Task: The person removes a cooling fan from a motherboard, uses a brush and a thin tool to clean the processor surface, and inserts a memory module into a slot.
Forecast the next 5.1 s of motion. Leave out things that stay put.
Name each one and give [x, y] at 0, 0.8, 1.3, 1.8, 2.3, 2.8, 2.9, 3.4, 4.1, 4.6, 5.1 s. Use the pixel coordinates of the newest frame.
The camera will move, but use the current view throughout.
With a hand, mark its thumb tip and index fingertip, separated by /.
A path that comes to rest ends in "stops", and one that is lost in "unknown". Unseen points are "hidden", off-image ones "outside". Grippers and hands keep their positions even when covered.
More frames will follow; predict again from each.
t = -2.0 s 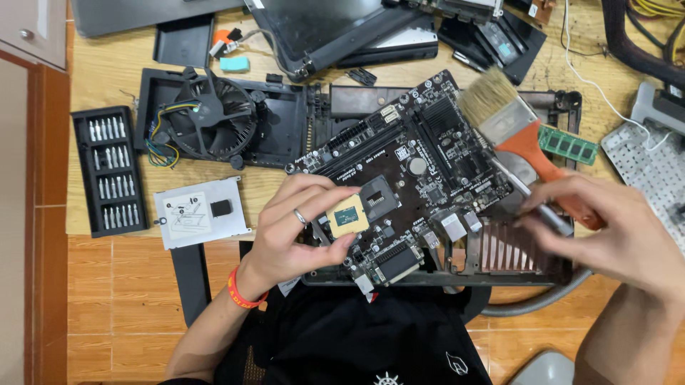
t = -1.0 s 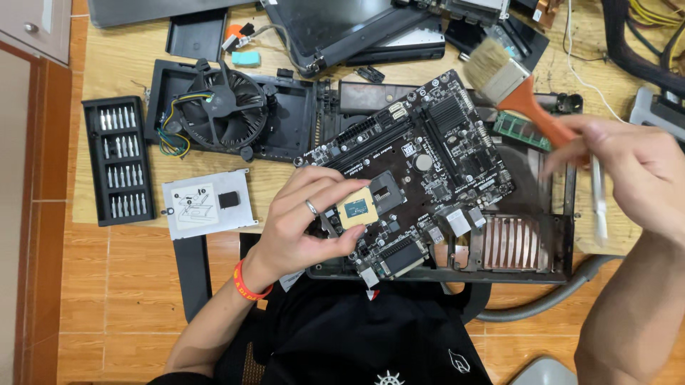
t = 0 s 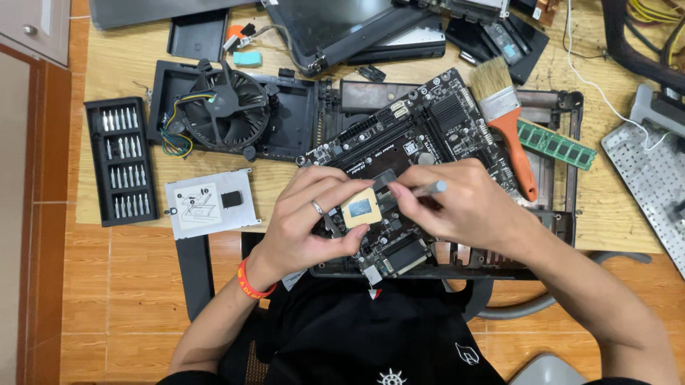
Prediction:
right hand: [394, 194]/[401, 190] [398, 187]/[408, 187] [398, 186]/[407, 188] [400, 187]/[408, 187] [402, 182]/[411, 186] [400, 184]/[408, 186] [398, 185]/[407, 185] [396, 192]/[403, 189] [396, 186]/[406, 186] [394, 193]/[399, 188] [391, 195]/[394, 190]

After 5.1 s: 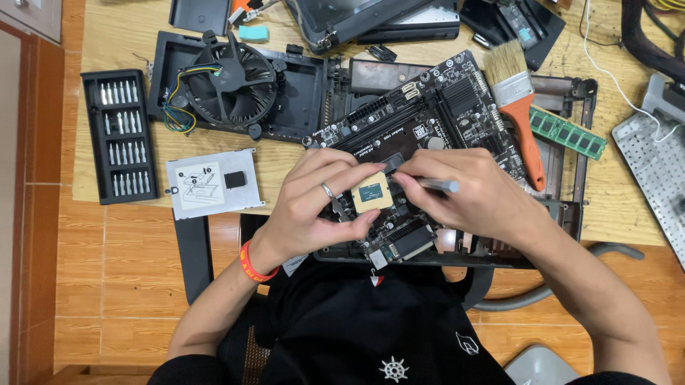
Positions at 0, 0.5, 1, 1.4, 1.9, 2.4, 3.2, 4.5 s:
thin silver precision screwdriver: [430, 183] [431, 187] [524, 100] [529, 203] [452, 192] [443, 191] [442, 181] [457, 195]
right hand: [398, 183]/[402, 177] [404, 184]/[410, 182] [537, 132]/[514, 101] [503, 210]/[504, 181] [396, 182]/[404, 191] [392, 182]/[386, 188] [391, 188]/[396, 195] [403, 187]/[416, 195]

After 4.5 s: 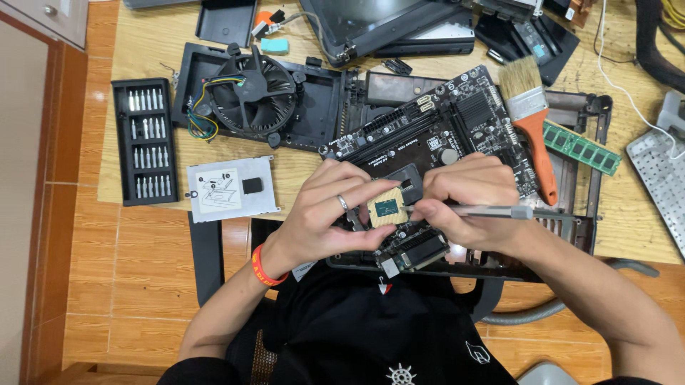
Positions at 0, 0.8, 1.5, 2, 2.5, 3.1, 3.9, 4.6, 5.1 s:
thin silver precision screwdriver: [471, 211] [479, 223] [473, 230] [475, 223] [470, 224] [471, 211] [455, 214] [523, 155] [566, 163]
right hand: [418, 200]/[429, 209] [421, 215]/[435, 221] [413, 219]/[432, 223] [412, 211]/[429, 220] [413, 203]/[429, 216] [420, 188]/[426, 208] [404, 204]/[411, 208] [500, 166]/[472, 133] [567, 137]/[570, 103]

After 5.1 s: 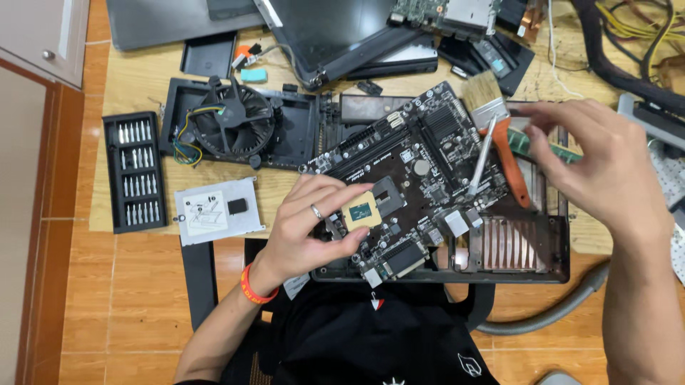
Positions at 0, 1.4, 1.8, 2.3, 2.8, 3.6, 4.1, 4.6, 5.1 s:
orange-handled paintbrush: [497, 130] [432, 145] [433, 127] [467, 147] [430, 202] [438, 180] [429, 183] [432, 175] [502, 118]
green memory module: [543, 149] hidden hidden hidden [515, 175] stops
right hand: [526, 141]/[525, 110] [441, 171]/[422, 123] [431, 157]/[432, 117] [454, 152]/[448, 140] [381, 216]/[372, 189] [395, 190]/[395, 171] [390, 195]/[387, 177] [398, 203]/[392, 189] [469, 128]/[506, 141]

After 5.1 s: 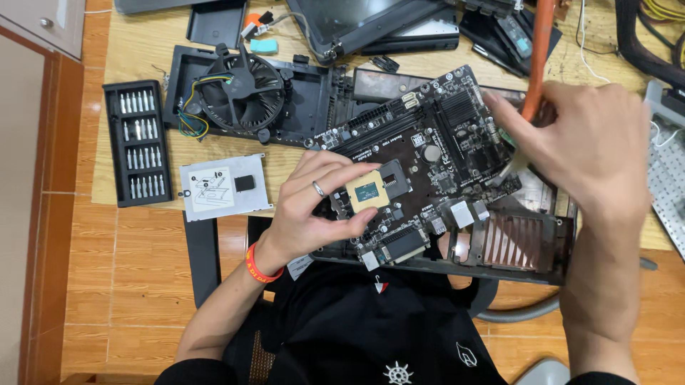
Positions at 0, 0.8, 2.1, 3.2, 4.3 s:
square processor chip: [367, 192] [374, 201] [380, 199] [409, 189] [401, 179]
orange-handled paintbrush: [531, 102] [516, 105] stops
left hand: [373, 213]/[370, 164] [378, 239]/[371, 177] [374, 215]/[376, 170] [354, 189]/[373, 166] [353, 186]/[374, 161]
right hand: [493, 112]/[530, 128] [396, 223]/[377, 165] [389, 221]/[378, 190] [409, 222]/[402, 181] [409, 175]/[394, 156]

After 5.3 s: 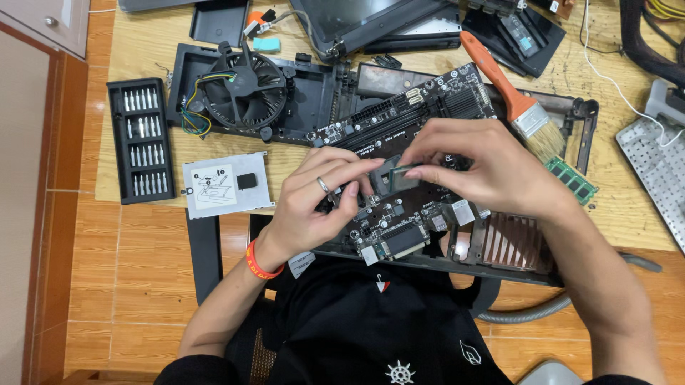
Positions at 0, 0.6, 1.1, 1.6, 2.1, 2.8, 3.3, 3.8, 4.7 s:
square processor chip: [402, 171] [396, 177] [395, 179] [395, 180] [394, 181] [391, 185] [390, 176] stops
right hand: [412, 180]/[407, 165] [403, 171]/[393, 161] [399, 175]/[390, 162] [400, 173]/[389, 165] [400, 176]/[383, 163] [402, 206]/[384, 169] [403, 197]/[386, 161] [400, 195]/[377, 166] [406, 197]/[386, 163]

